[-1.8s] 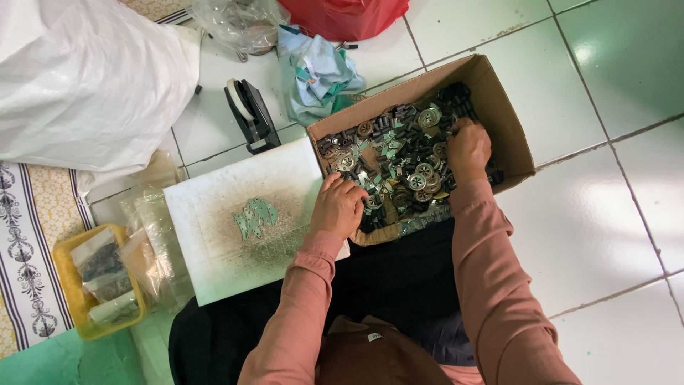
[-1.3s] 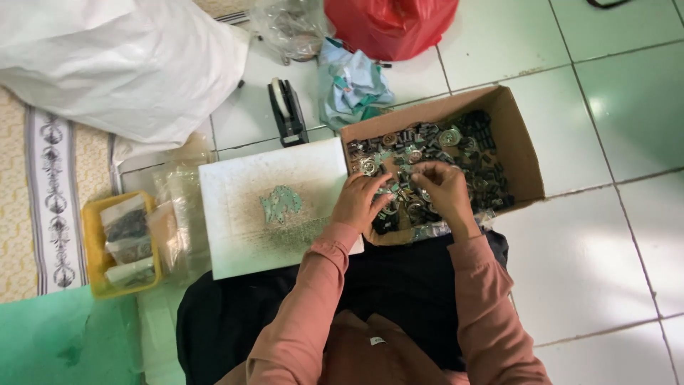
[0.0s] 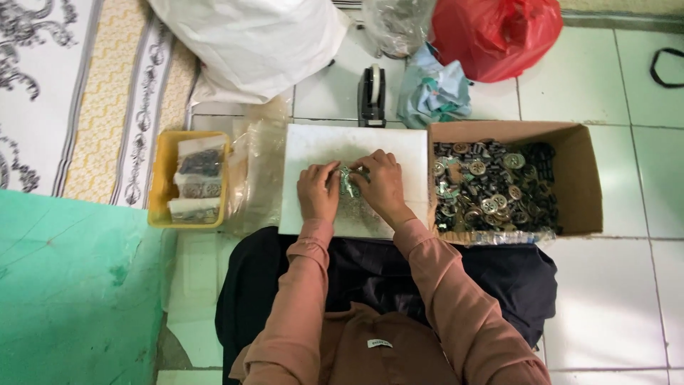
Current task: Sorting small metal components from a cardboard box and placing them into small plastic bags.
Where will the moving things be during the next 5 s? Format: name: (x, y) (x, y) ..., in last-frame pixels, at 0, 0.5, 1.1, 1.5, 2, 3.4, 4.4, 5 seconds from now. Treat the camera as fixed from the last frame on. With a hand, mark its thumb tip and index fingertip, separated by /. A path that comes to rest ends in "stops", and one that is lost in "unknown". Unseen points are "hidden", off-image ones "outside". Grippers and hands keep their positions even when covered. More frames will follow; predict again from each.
left hand: (340, 172)/(339, 165) (458, 200)/(467, 186) (486, 218)/(486, 195) (461, 207)/(465, 206) (435, 234)/(425, 229) (441, 190)/(452, 185) (446, 189)/(453, 186) (463, 192)/(468, 171)
right hand: (352, 177)/(354, 169) (518, 197)/(532, 188) (509, 179)/(503, 163) (516, 194)/(512, 188) (470, 217)/(462, 221) (468, 220)/(463, 201) (470, 212)/(467, 207) (465, 190)/(462, 187)

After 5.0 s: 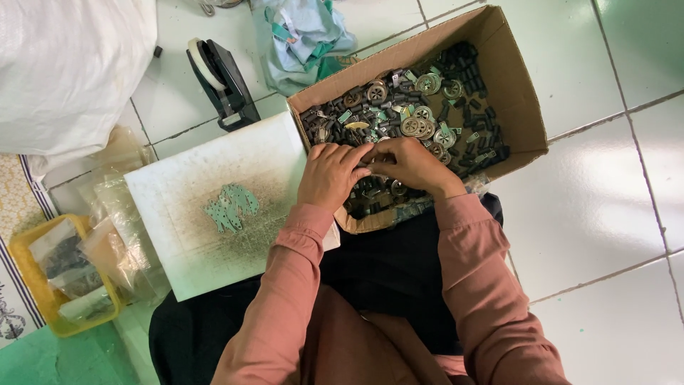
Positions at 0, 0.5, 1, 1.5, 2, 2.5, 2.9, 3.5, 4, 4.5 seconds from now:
flat silver metal plate: (366, 163) (353, 155) (342, 148) (345, 141) (346, 141) (346, 144) (351, 145) (349, 140) (318, 182) (232, 215)
left hand: (371, 168)/(368, 139) (350, 159)/(356, 157) (341, 150)/(344, 157) (344, 149)/(347, 153) (346, 149)/(349, 151) (347, 149)/(349, 149) (353, 151)/(354, 148) (355, 149)/(354, 140) (325, 189)/(317, 179) (246, 226)/(225, 210)
right hand: (370, 167)/(367, 161) (348, 138)/(344, 114) (400, 142)/(396, 125) (416, 113)/(414, 102) (418, 98)/(431, 73) (403, 165)/(396, 162) (411, 91)/(410, 90) (409, 105)/(416, 97) (402, 145)/(405, 128) (258, 211)/(253, 200)

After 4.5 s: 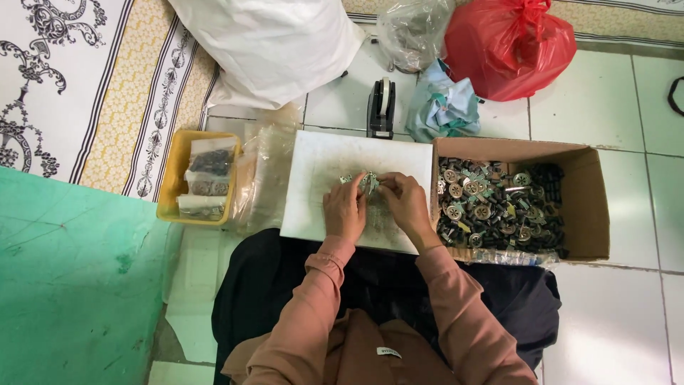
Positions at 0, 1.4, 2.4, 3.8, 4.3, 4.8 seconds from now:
left hand: (364, 193)/(365, 172) (447, 205)/(451, 190) (467, 230)/(460, 217) (468, 220)/(453, 219) stops
right hand: (379, 188)/(379, 179) (484, 177)/(485, 165) (478, 195)/(483, 178) (459, 176)/(460, 173) (443, 179)/(453, 165) (471, 171)/(471, 161)

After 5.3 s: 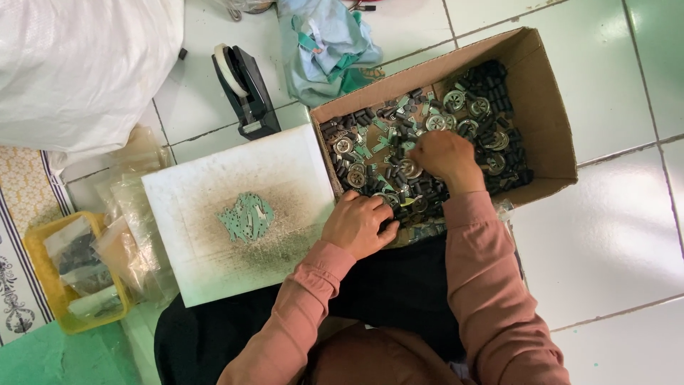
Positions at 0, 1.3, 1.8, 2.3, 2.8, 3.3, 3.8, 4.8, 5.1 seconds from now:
bunch of flat silver metal plates: (247, 217) (247, 217) (247, 217) (247, 217) (247, 217) (247, 205) (253, 204) stops
flat silver metal plate: hidden (400, 152) (360, 215) (264, 240) (222, 217) hidden hidden hidden hidden
left hand: (397, 221)/(386, 219) (396, 229)/(386, 227) (360, 208)/(374, 212) (255, 237)/(250, 223) (214, 221)/(207, 206) (247, 221)/(241, 205) (255, 219)/(232, 194) (274, 234)/(230, 200) (268, 229)/(229, 200)
right hand: (413, 153)/(419, 158) (399, 154)/(404, 150) (363, 232)/(360, 226) (311, 255)/(307, 234) (240, 217)/(234, 210) (261, 194)/(254, 185) (265, 194)/(256, 176) (267, 222)/(253, 189) (263, 216)/(256, 186)

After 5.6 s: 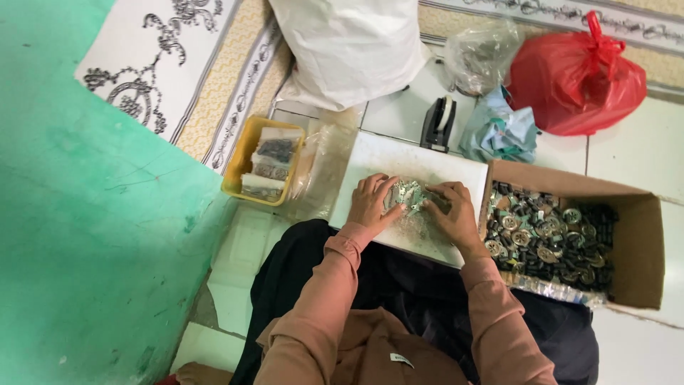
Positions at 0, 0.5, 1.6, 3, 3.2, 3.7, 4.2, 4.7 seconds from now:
small clear plastic bag: hidden hidden (320, 157) (334, 170) (334, 171) (343, 164) (436, 165) (447, 240)
left hand: (403, 207)/(400, 177) (335, 195)/(317, 178) (333, 190)/(307, 169) (309, 198)/(310, 192) (304, 197)/(312, 194) (307, 204)/(315, 190) (332, 208)/(327, 192) (374, 246)/(378, 248)
right hand: (421, 204)/(427, 190) (363, 161)/(359, 150) (333, 146)/(330, 141) (355, 149)/(355, 139) (361, 158)/(350, 131) (376, 150)/(371, 135) (478, 176)/(483, 147) (516, 262)/(531, 232)

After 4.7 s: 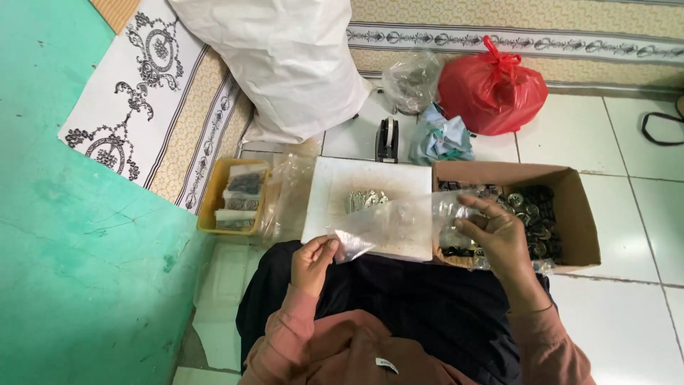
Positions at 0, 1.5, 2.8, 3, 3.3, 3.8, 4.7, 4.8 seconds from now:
bunch of flat silver metal plates: (368, 202) (368, 202) (368, 202) (368, 203) (380, 212) (390, 211) (386, 202) (384, 203)
small clear plastic bag: (398, 221) (372, 244) (336, 248) (337, 212) (325, 199) (347, 183) (373, 194) (370, 193)
left hand: (337, 242)/(342, 244) (362, 235)/(359, 221) (340, 208)/(346, 214) (322, 208)/(331, 217) (309, 202)/(323, 210) (343, 192)/(351, 198) (360, 195)/(365, 205) (359, 195)/(366, 206)
right hand: (456, 226)/(463, 198) (369, 256)/(373, 235) (373, 186)/(369, 175) (382, 204)/(356, 194) (390, 200)/(379, 199) (399, 202)/(400, 197) (386, 167)/(391, 175) (384, 170)/(383, 178)

